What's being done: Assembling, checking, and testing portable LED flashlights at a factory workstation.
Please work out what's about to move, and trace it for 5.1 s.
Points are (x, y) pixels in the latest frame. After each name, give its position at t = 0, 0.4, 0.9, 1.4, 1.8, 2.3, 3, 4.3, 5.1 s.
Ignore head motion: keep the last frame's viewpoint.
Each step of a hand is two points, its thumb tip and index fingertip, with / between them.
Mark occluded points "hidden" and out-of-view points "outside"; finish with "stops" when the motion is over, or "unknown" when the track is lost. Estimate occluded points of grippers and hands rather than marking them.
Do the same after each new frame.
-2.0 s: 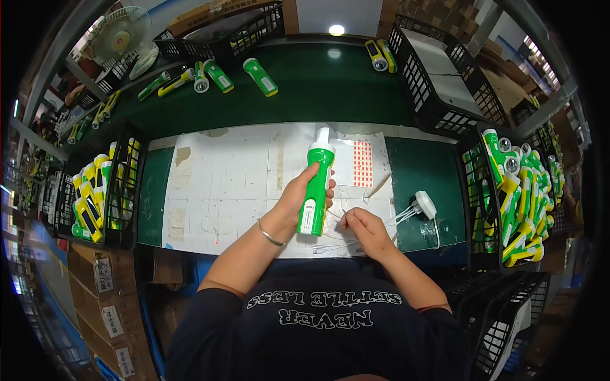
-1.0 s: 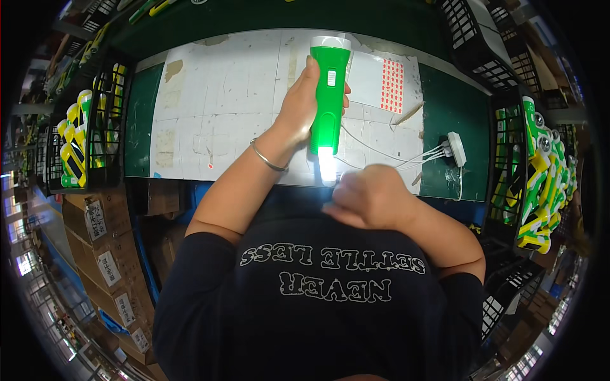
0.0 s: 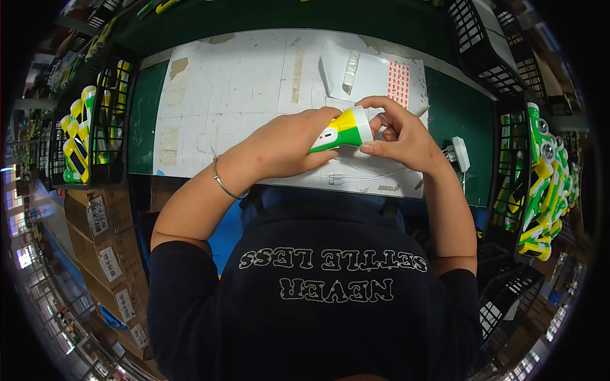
green and yellow flashlight: (324, 136) (329, 132) (321, 112) (343, 113) (221, 44) (81, 119) (80, 99) (78, 115) (78, 115)
green and yellow flashlight: outside outside outside outside outside outside outside (355, 91) (349, 112)
green and yellow flashlight: outside outside outside outside outside outside (412, 2) (391, 37) (391, 37)
white multi-head charging cable: (381, 162) (381, 162) (384, 140) (393, 145) (403, 143) (415, 159) (415, 159) (415, 159) (403, 163)
left hand: (329, 153)/(335, 119) (295, 165)/(299, 137) (325, 141)/(315, 105) (335, 138)/(332, 95) (249, 68)/(211, 45) (87, 136)/(73, 137) (88, 106)/(70, 105) (341, 61)/(365, 75) (346, 80)/(363, 97)
right hand: (365, 152)/(361, 108) (374, 150)/(369, 102) (353, 120)/(356, 120) (363, 120)/(364, 126) (366, 126)/(369, 126) (428, 13)/(441, 8) (411, 19)/(426, 14) (385, 137)/(394, 101) (373, 145)/(377, 149)

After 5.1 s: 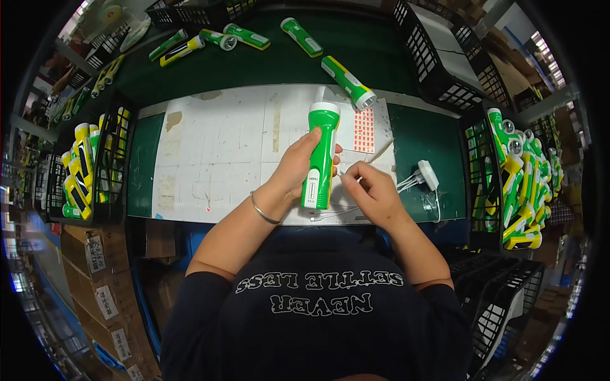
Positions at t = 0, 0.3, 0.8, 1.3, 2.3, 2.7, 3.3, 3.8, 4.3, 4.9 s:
green and yellow flashlight: (319, 156) (325, 165) (327, 160) (316, 157) (310, 166) (295, 158) (313, 155) (308, 152) (79, 152) (73, 165)
green and yellow flashlight: (348, 82) (348, 82) (348, 82) (348, 82) (348, 82) (348, 82) (348, 82) (348, 82) (364, 89) (365, 99)
white multi-head charging cable: (374, 194) (370, 202) (370, 190) (376, 195) (360, 189) (359, 183) (363, 181) (355, 177) (360, 182) (360, 182)
left hand: (316, 130)/(333, 142) (320, 134)/(338, 148) (324, 133)/(337, 134) (312, 135)/(325, 133) (297, 202)/(298, 175) (299, 181)/(287, 152) (307, 179)/(302, 144) (301, 174)/(298, 140) (89, 157)/(72, 158) (85, 162)/(65, 153)
right hand: (345, 182)/(349, 185) (343, 195)/(340, 200) (337, 186)/(344, 185) (313, 187)/(334, 192) (336, 177)/(329, 139) (324, 161)/(326, 158) (333, 160)/(335, 164) (327, 156)/(330, 163) (365, 113)/(386, 94) (387, 111)/(379, 107)

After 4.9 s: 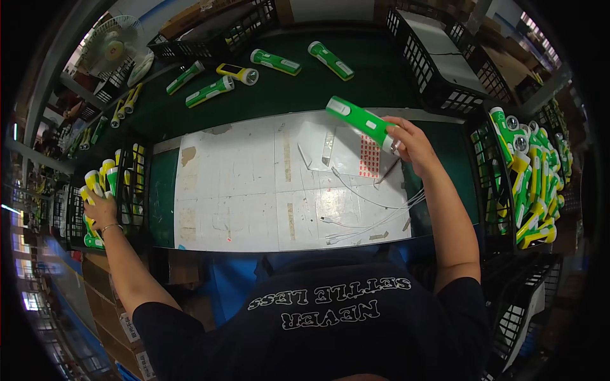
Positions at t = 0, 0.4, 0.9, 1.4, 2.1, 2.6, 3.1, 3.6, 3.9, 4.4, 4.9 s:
green and yellow flashlight: (364, 122) (329, 212) (317, 187) (322, 182) (312, 184) (319, 192) (305, 189) (321, 180) (321, 184) (194, 167) (95, 208)
green and yellow flashlight: (331, 60) (331, 60) (331, 60) (331, 60) (331, 60) (331, 60) (331, 60) (331, 60) (331, 60) (331, 60) (361, 61)
white multi-head charging cable: (366, 200) (366, 200) (373, 199) (368, 208) (355, 207) (355, 207) (368, 197) (376, 201) (377, 203) (383, 201) (370, 212)
left hand: (105, 194)/(85, 186) (337, 208)/(349, 205) (311, 164)/(329, 173) (324, 160)/(334, 164) (317, 166)/(322, 162) (315, 207)/(314, 183) (312, 211)/(306, 183) (327, 203)/(316, 175) (325, 204)/(311, 173) (235, 168)/(203, 150) (100, 214)/(87, 214)
right hand: (388, 130)/(382, 125) (345, 159)/(338, 170) (364, 179)/(355, 187) (344, 198)/(349, 200) (331, 189)/(356, 195) (350, 195)/(342, 163) (338, 182)/(342, 164) (343, 181)/(345, 183) (342, 185)/(346, 188) (346, 184)/(352, 181) (371, 84)/(385, 76)

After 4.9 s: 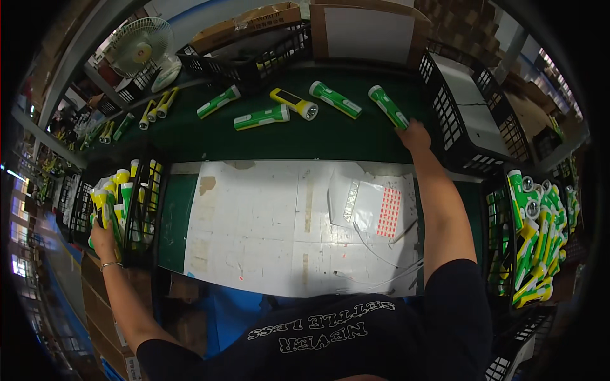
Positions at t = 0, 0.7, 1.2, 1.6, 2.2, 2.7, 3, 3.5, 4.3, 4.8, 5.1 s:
green and yellow flashlight: (390, 108) (355, 233) (349, 257) (346, 263) (341, 260) (334, 247) (334, 261) (336, 272) (332, 246) (344, 248) (344, 248)
white multi-head charging cable: (378, 257) (378, 257) (388, 257) (393, 259) (387, 265) (394, 271) (394, 271) (394, 271) (387, 250) stops
left hand: (108, 220)/(95, 216) (346, 193)/(363, 199) (345, 216)/(356, 220) (350, 219)/(356, 220) (339, 213)/(355, 217) (322, 199)/(346, 203) (344, 224)/(346, 217) (304, 263)/(306, 245) (341, 249)/(328, 220) (344, 245)/(336, 214) (344, 246)/(338, 215)
right hand: (396, 131)/(410, 123) (347, 272)/(364, 259) (367, 269)/(370, 264) (369, 260)/(369, 256) (354, 260)/(358, 258) (336, 269)/(355, 268) (363, 236)/(384, 246) (378, 258)/(376, 221) (359, 230)/(360, 232) (360, 235)/(363, 237) (362, 233)/(365, 235)

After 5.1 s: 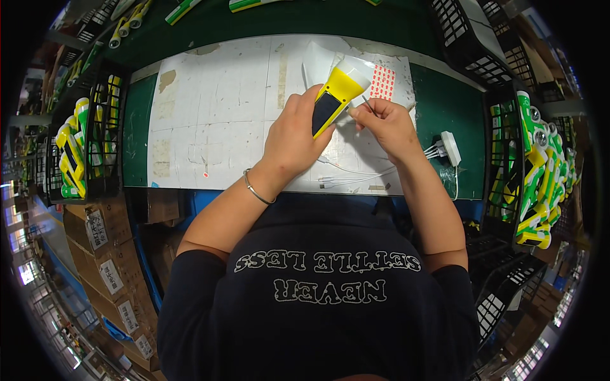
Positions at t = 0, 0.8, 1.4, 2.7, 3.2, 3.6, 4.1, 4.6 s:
green and yellow flashlight: (330, 103) (333, 106) (62, 136) hidden hidden hidden hidden hidden
green and yellow flashlight: outside outside outside (330, 111) (335, 119) (325, 122) (328, 119) (346, 149)
white multi-head charging cable: (383, 141) (385, 145) (375, 154) (375, 154) (375, 154) (375, 154) (389, 150) (395, 158)
left hand: (329, 129)/(320, 89) (332, 132)/(323, 95) (71, 140)/(53, 142) (323, 84)/(350, 104) (320, 93)/(355, 98) (318, 91)/(341, 101) (324, 85)/(344, 98) (335, 79)/(359, 86)
right hand: (352, 113)/(355, 118) (350, 112)/(353, 117) (361, 27)/(375, 20) (361, 87)/(331, 55) (377, 125)/(371, 111) (372, 130)/(368, 116) (378, 129)/(370, 137) (340, 196)/(328, 189)

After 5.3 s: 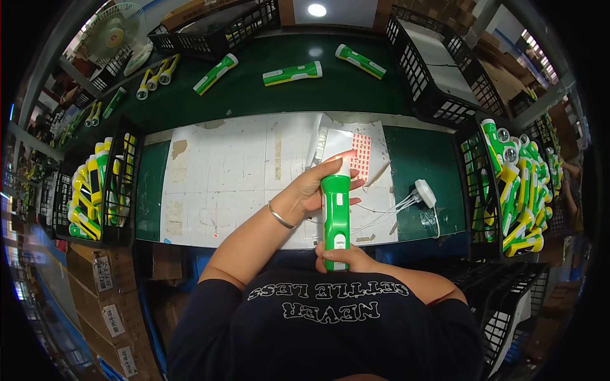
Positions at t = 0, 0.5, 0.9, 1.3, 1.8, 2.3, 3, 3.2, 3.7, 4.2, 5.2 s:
green and yellow flashlight: (335, 217) (334, 217) (330, 201) (324, 185) (316, 178) (316, 195) (309, 187) (310, 183) (320, 173) (323, 174) (87, 195)
white multi-head charging cable: (376, 211) (376, 211) (376, 211) (369, 211) (377, 213) (377, 213) (358, 200) (363, 202) (370, 200) (372, 205) (357, 209)
left hand: (340, 164)/(350, 157) (340, 164)/(352, 162) (330, 179)/(335, 181) (327, 172)/(328, 168) (294, 153)/(317, 155) (327, 201)/(320, 175) (311, 212)/(301, 189) (313, 208)/(301, 186) (322, 204)/(311, 173) (318, 200)/(308, 170) (96, 207)/(81, 206)
right hand: (323, 253)/(317, 255) (314, 255)/(313, 257) (325, 228)/(319, 237) (341, 213)/(344, 207) (315, 224)/(334, 221) (336, 188)/(339, 159) (334, 184)/(340, 169) (333, 180)/(336, 170) (339, 178)/(341, 184) (340, 180)/(344, 189) (357, 88)/(362, 62)

